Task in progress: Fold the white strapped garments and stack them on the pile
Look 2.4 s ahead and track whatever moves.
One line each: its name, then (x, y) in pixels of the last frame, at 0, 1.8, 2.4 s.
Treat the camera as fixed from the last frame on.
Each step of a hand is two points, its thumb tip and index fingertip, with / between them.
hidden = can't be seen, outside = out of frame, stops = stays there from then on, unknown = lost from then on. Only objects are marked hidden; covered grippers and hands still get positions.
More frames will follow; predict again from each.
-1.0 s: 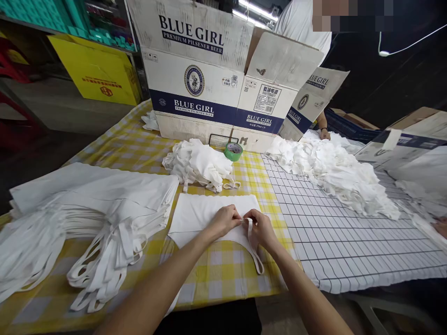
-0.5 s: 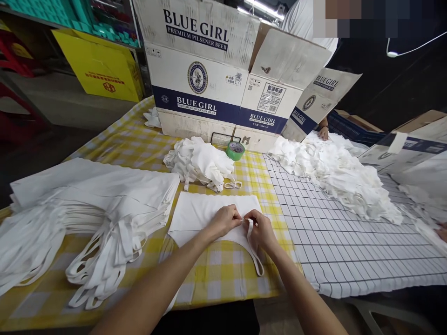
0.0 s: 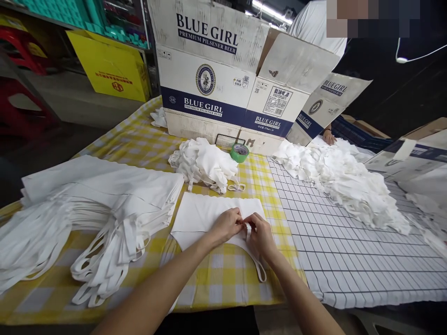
white strapped camisole top: (217, 220) (221, 220) (241, 219)
left hand: (243, 225)/(244, 229) (186, 214)/(186, 206) (205, 207)/(209, 203)
right hand: (254, 228)/(245, 225) (265, 207)/(264, 209) (283, 209)/(282, 205)

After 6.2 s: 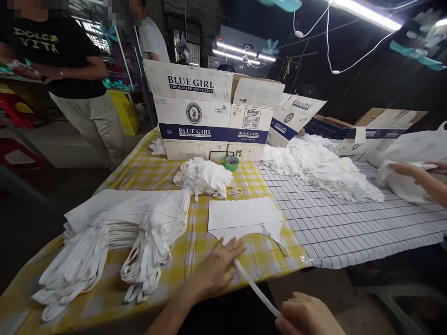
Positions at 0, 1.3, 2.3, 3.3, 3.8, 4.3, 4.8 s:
left hand: (229, 266)/(247, 246) (240, 239)/(239, 238) (234, 227)/(238, 221) (236, 221)/(234, 222) (235, 221)/(235, 223) (230, 224)/(235, 224) (213, 206)/(210, 203)

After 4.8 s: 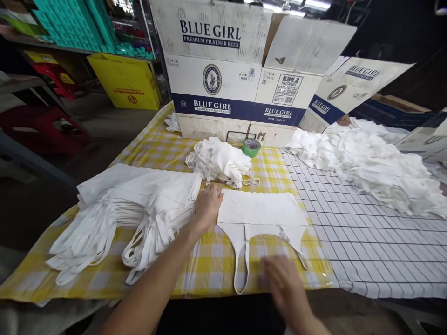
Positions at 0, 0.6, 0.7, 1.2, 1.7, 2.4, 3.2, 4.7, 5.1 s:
white strapped camisole top: (260, 216) (258, 213) (260, 213) (259, 213) (262, 211) (281, 215) hidden (142, 191) (135, 190)
white strapped camisole top: hidden hidden hidden hidden hidden hidden hidden (216, 154) (238, 136)
left hand: (224, 195)/(221, 191) (222, 191)/(221, 192) (222, 191)/(221, 189) (228, 192)/(222, 189) (228, 190)/(226, 194) (207, 177)/(207, 173) unknown
right hand: (269, 269)/(262, 256) (295, 197)/(295, 197) (296, 197)/(297, 196) (293, 194)/(295, 194) (295, 193)/(294, 189) (350, 200)/(334, 192) (128, 282)/(161, 286) (218, 161)/(215, 157) (265, 99)/(257, 103)

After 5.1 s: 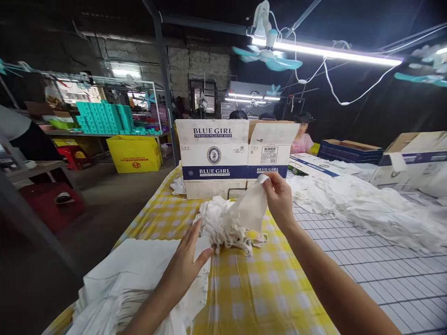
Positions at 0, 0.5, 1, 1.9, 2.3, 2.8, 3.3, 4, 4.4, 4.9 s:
white strapped camisole top: (250, 207) (320, 319) (308, 316) outside outside outside outside (295, 327) (294, 331) (338, 330)
left hand: (208, 246)/(201, 219) (287, 291)/(290, 299) (259, 273)/(258, 286) (290, 283)/(291, 274) (270, 294)/(273, 281) (259, 281)/(262, 281) outside/(303, 323) outside outside outside
right hand: (264, 181)/(259, 182) (356, 243)/(342, 247) (321, 258)/(321, 268) (309, 271)/(294, 243) (304, 297)/(300, 298) (326, 287)/(319, 288) (319, 280)/(311, 279) (323, 275)/(315, 270) (304, 278)/(296, 279) (410, 268)/(412, 283)

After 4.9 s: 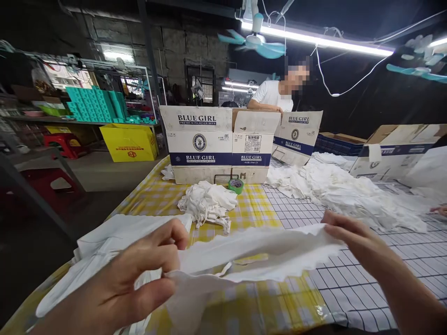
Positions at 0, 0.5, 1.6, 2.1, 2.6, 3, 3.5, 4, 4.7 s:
white strapped camisole top: (251, 261) hidden (217, 293) (235, 287) (245, 278) (244, 270) (246, 266) (243, 260) (242, 259)
right hand: (325, 227)/(326, 238) (307, 240)/(321, 252) (245, 308)/(246, 309) (295, 295)/(293, 297) unknown

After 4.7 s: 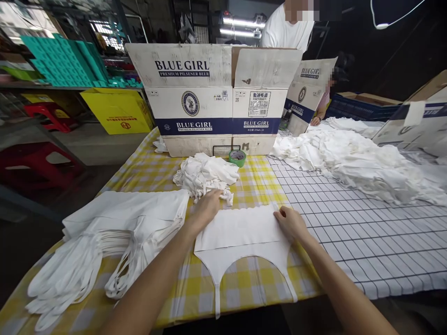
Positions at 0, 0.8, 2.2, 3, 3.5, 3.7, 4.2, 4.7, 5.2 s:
white strapped camisole top: (242, 234) (239, 224) (233, 228) (234, 225) (242, 228) (240, 228) (237, 226) (233, 226) (229, 223)
left hand: (216, 203)/(223, 196) (211, 218)/(211, 210) (279, 242)/(283, 225) (278, 243)/(283, 226) (301, 257)/(303, 246) (314, 264)/(310, 269) (295, 250)/(290, 263) (263, 228)/(264, 224) (261, 224)/(262, 227)
right hand: (277, 212)/(283, 219) (272, 206)/(273, 197) (338, 327)/outside (410, 317)/(400, 321) (348, 264)/(341, 283) (316, 263)/(317, 279) (301, 266)/(293, 257) (289, 244)/(285, 243) (273, 227)/(270, 227)

